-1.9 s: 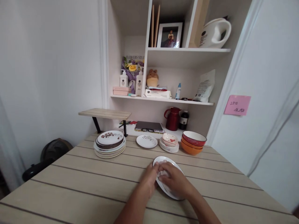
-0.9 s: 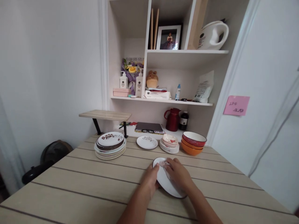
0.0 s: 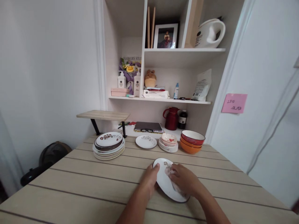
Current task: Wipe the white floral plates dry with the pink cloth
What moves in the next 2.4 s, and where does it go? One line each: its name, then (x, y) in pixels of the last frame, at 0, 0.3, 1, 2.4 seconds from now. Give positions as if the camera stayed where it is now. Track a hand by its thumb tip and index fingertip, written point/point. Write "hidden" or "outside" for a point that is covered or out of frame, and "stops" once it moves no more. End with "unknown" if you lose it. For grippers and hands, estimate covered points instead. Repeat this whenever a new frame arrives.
pink cloth: (172, 175) (160, 168) (161, 171) (162, 172)
right hand: (171, 175)/(170, 174) (161, 172)/(158, 169) (161, 174)/(159, 173) (162, 176)/(159, 174)

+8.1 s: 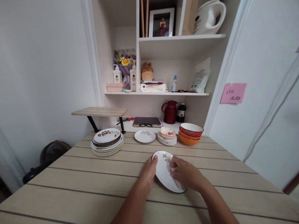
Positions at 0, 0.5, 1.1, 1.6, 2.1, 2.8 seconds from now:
pink cloth: (174, 174) (164, 157) (162, 158) (163, 169) (169, 170) (175, 171)
right hand: (176, 173)/(174, 169) (167, 160)/(165, 158) (164, 162)/(162, 160) (164, 171)/(161, 169) unknown

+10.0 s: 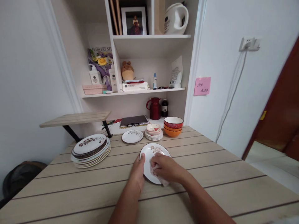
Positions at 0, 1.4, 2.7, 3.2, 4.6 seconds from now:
pink cloth: (158, 172) (158, 167) (147, 151) (163, 158) (159, 158)
left hand: (145, 153)/(147, 151) (143, 151)/(147, 151) (142, 151)/(151, 151) (139, 151)/(147, 150) (141, 152)/(151, 152)
right hand: (156, 171)/(153, 170) (157, 171)/(156, 164) (148, 161)/(143, 157) (166, 162)/(162, 157) (160, 164)/(156, 157)

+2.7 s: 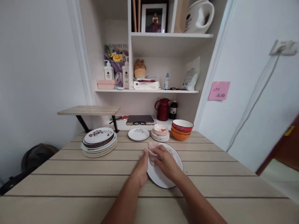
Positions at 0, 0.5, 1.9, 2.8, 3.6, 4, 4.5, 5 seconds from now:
white floral plate: (164, 166) (160, 161) (163, 165) (164, 167) (163, 165) (165, 170) (161, 167) (160, 164)
pink cloth: (153, 150) (168, 159) (164, 159) (168, 174) (160, 180) (161, 146) (158, 165) (149, 158)
right hand: (154, 160)/(149, 155) (172, 163)/(168, 158) (165, 165)/(162, 157) (168, 181)/(163, 175) (158, 182)/(154, 176) (161, 153)/(157, 147) (163, 174)/(157, 168) (150, 165)/(146, 158)

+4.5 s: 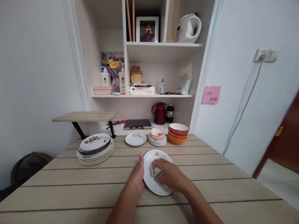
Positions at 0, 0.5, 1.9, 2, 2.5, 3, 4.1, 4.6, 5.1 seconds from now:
white floral plate: (159, 172) (158, 169) (159, 171) (160, 171) (158, 168) (155, 165) (148, 161) (163, 157) (159, 157)
pink cloth: (156, 171) (146, 164) (155, 177) (150, 168) (162, 173) (161, 151) (164, 169) (176, 163) (180, 156)
left hand: (143, 154)/(155, 158) (142, 153)/(154, 156) (144, 154)/(153, 156) (144, 154)/(154, 157) (144, 154)/(151, 155) (140, 154)/(149, 156) (139, 151)/(143, 151) (163, 180)/(160, 154) (153, 171)/(159, 160)
right hand: (160, 180)/(155, 174) (148, 172)/(143, 164) (158, 185)/(153, 180) (150, 175)/(147, 170) (166, 177)/(161, 174) (163, 156)/(161, 143) (159, 161)/(161, 157) (171, 155)/(174, 151) (175, 145)/(173, 146)

